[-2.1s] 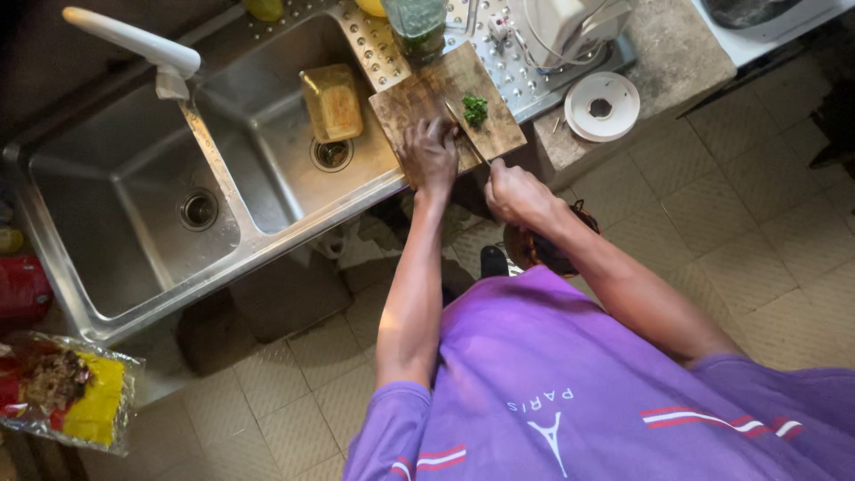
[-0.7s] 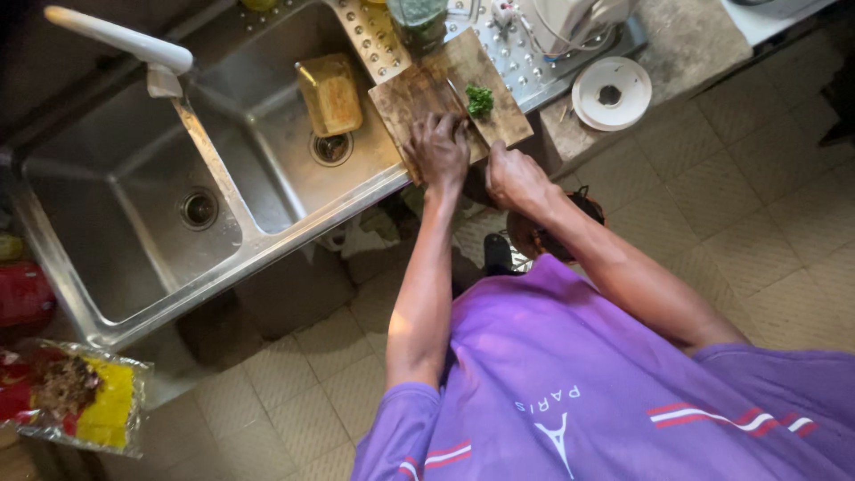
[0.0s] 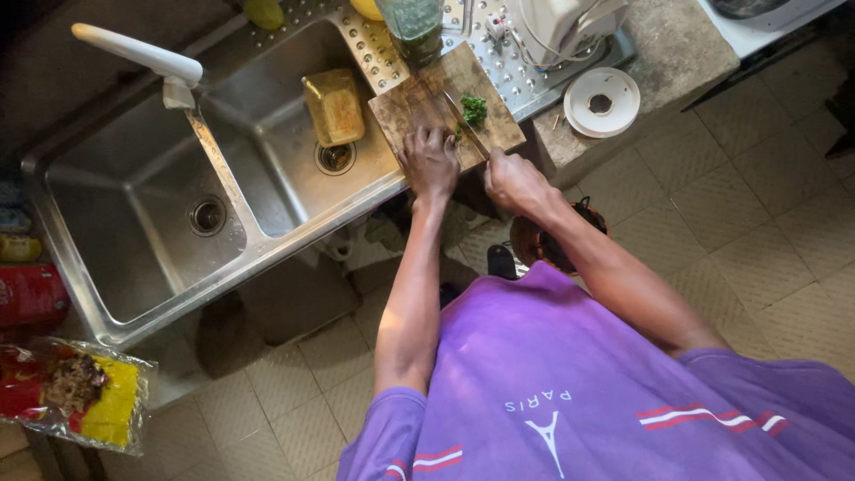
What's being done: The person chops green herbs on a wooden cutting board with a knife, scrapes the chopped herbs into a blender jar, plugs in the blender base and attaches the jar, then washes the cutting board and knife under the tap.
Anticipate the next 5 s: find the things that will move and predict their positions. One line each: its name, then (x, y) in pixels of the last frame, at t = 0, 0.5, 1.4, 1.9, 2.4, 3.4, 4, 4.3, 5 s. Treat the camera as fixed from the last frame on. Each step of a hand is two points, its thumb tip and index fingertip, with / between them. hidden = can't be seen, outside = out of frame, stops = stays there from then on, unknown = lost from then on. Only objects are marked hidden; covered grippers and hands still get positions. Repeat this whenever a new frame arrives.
right hand: (491, 169)/(500, 165) (490, 167)/(501, 169) (493, 183)/(504, 179) (496, 164)/(507, 169) (484, 174)/(495, 183) (481, 178)/(492, 176) (485, 169)/(497, 168) (490, 175)/(499, 185) (486, 188)/(497, 183)

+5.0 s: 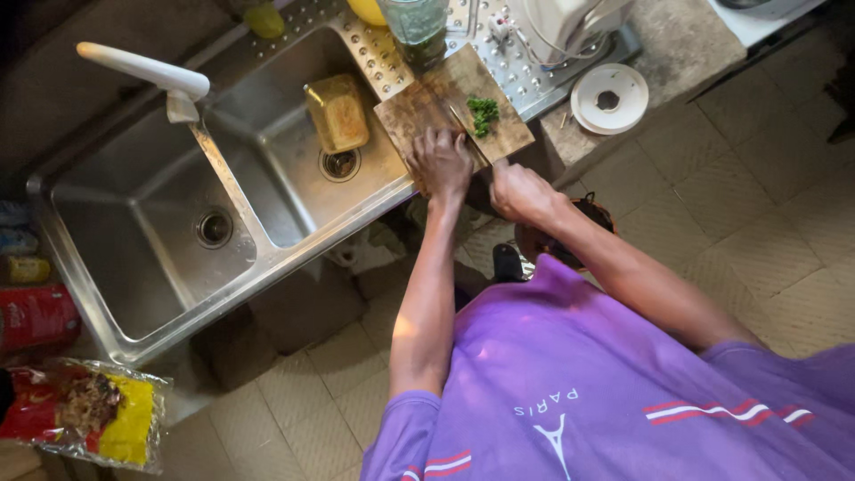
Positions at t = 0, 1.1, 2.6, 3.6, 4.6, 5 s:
kitchen knife with black handle: (476, 147) (495, 146) (492, 150) (492, 155) (496, 157) (484, 150)
right hand: (497, 185)/(508, 180) (508, 174)/(519, 180) (513, 179)/(522, 187) (514, 191)/(523, 187) (514, 183)/(526, 189) (501, 181)/(511, 178)

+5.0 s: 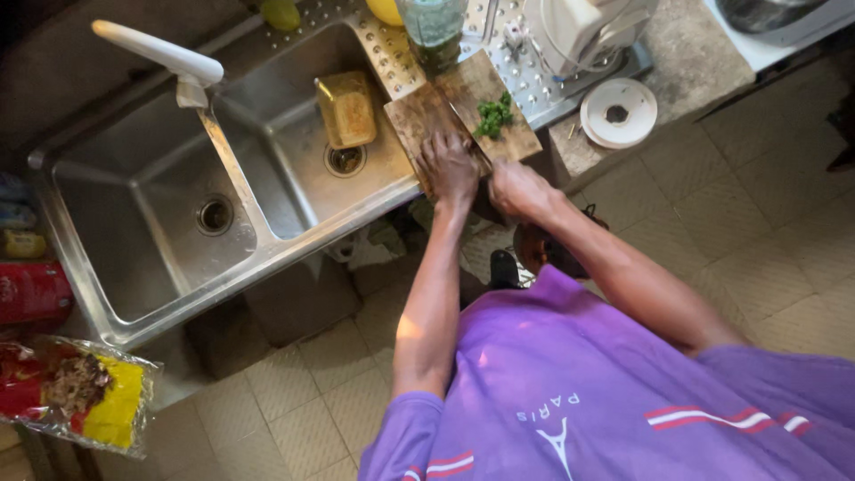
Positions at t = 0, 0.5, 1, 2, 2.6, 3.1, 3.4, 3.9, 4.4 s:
right hand: (493, 180)/(504, 177) (507, 175)/(518, 183) (504, 185)/(514, 197) (508, 177)/(518, 188) (497, 190)/(510, 194) (487, 186)/(499, 182) (500, 175)/(511, 184) (500, 182)/(512, 195) (491, 179)/(502, 177)

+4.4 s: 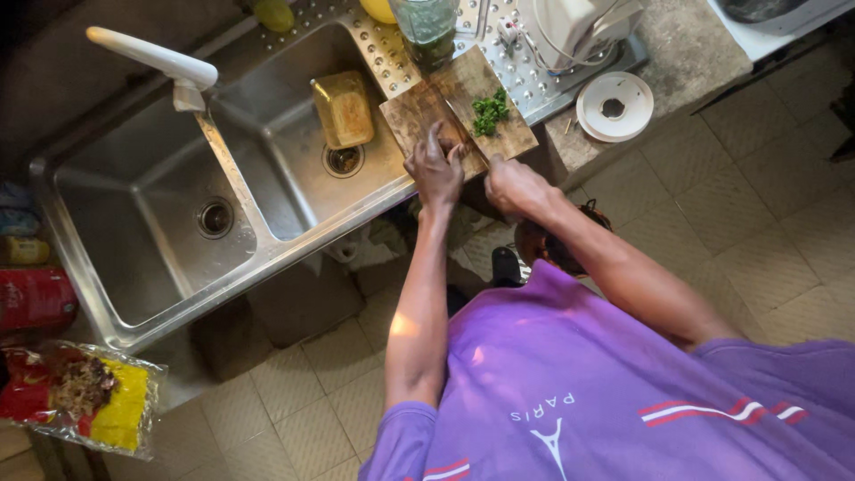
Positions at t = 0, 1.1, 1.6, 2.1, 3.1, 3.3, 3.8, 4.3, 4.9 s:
kitchen knife with black handle: (474, 144) (473, 155) (485, 157) (486, 160) (504, 156) (512, 163) (525, 153) (517, 157) (528, 138)
left hand: (458, 146)/(441, 123) (458, 143)/(445, 126) (460, 145)/(447, 129) (461, 143)/(449, 131) (448, 154)/(453, 134) (461, 143)/(457, 133) (458, 137)/(460, 126) (482, 127)/(478, 137) (437, 134)/(433, 128)
right hand: (491, 176)/(502, 174) (488, 186)/(501, 184) (502, 184)/(515, 196) (506, 188)/(518, 201) (505, 173)/(509, 192) (507, 169)/(509, 187) (523, 158)/(523, 178) (516, 169)/(523, 187) (539, 167)/(553, 161)

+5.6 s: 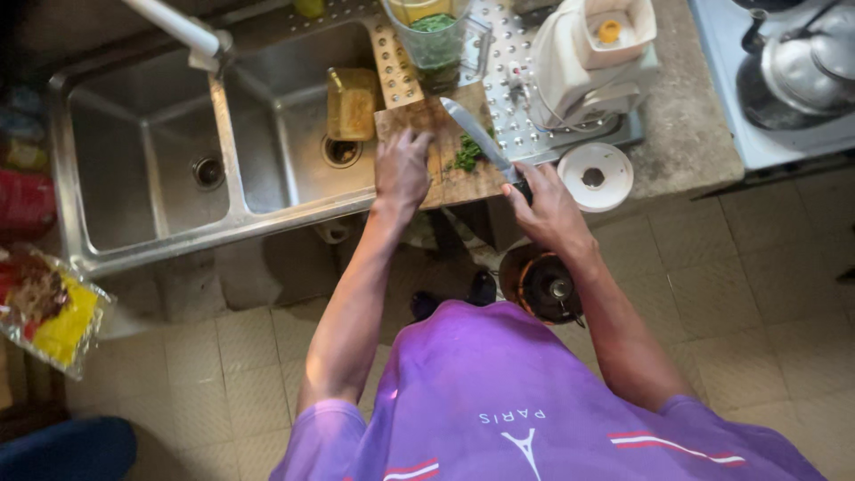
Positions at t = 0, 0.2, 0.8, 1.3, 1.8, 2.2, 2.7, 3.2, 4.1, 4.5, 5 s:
kitchen knife with black handle: (492, 151) (524, 155) (512, 130) (505, 122) (516, 132) stops
wooden cutting board: (440, 147) (440, 147) (440, 147) (440, 147) (448, 150) (423, 170) (399, 124) (392, 28) outside outside outside
chopped green herbs: (468, 154) (468, 154) (468, 154) (468, 154) (483, 152) (460, 166) (431, 144) (398, 78) outside outside outside
left hand: (421, 149)/(431, 135) (451, 164)/(439, 161) (437, 159)/(427, 156) (402, 170)/(404, 165) (397, 151)/(380, 142) (362, 172)/(371, 187) (325, 81)/(344, 88) outside outside outside outside
right hand: (509, 189)/(518, 166) (537, 193)/(551, 162) (510, 159)/(528, 140) (515, 143)/(513, 119) (511, 186)/(515, 168) (500, 194)/(499, 171) (511, 40)/(491, 50) outside/(466, 23) outside outside outside

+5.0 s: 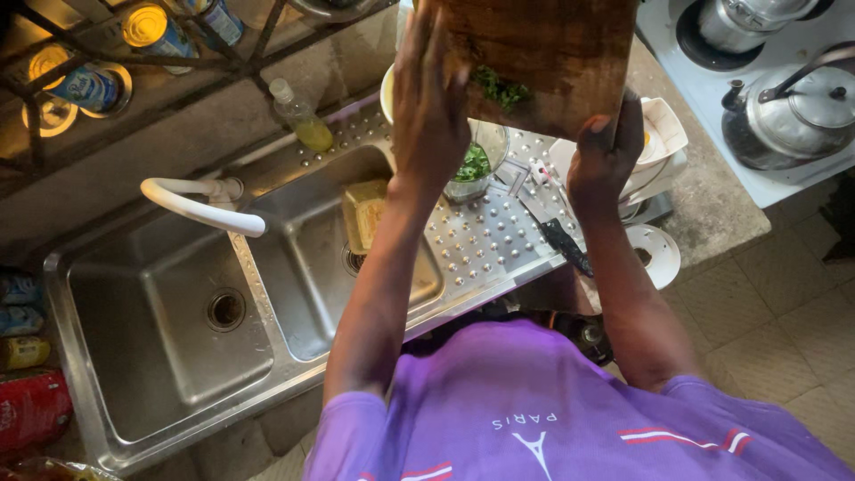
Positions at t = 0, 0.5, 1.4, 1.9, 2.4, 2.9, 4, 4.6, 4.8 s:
wooden cutting board: (532, 51) (535, 56) (517, 62) (501, 65) (495, 79) (499, 89) (609, 152) (634, 166) (633, 180)
chopped green herbs: (500, 88) (514, 103) (463, 153) stops
left hand: (463, 72)/(437, 21) (461, 137)/(465, 122) (453, 133)/(452, 113) (426, 88)/(436, 20) (426, 86)/(456, 29) (406, 148)/(429, 123) (440, 126)/(466, 136) (429, 141)/(451, 134) (444, 185)/(466, 172)
right hand: (601, 116)/(609, 86) (589, 133)/(599, 104) (572, 138)/(587, 107) (553, 146)/(568, 114) (540, 161)/(557, 128) (551, 162)/(572, 129) (667, 230)/(650, 226) (728, 243)/(710, 206) (729, 247)/(698, 221)

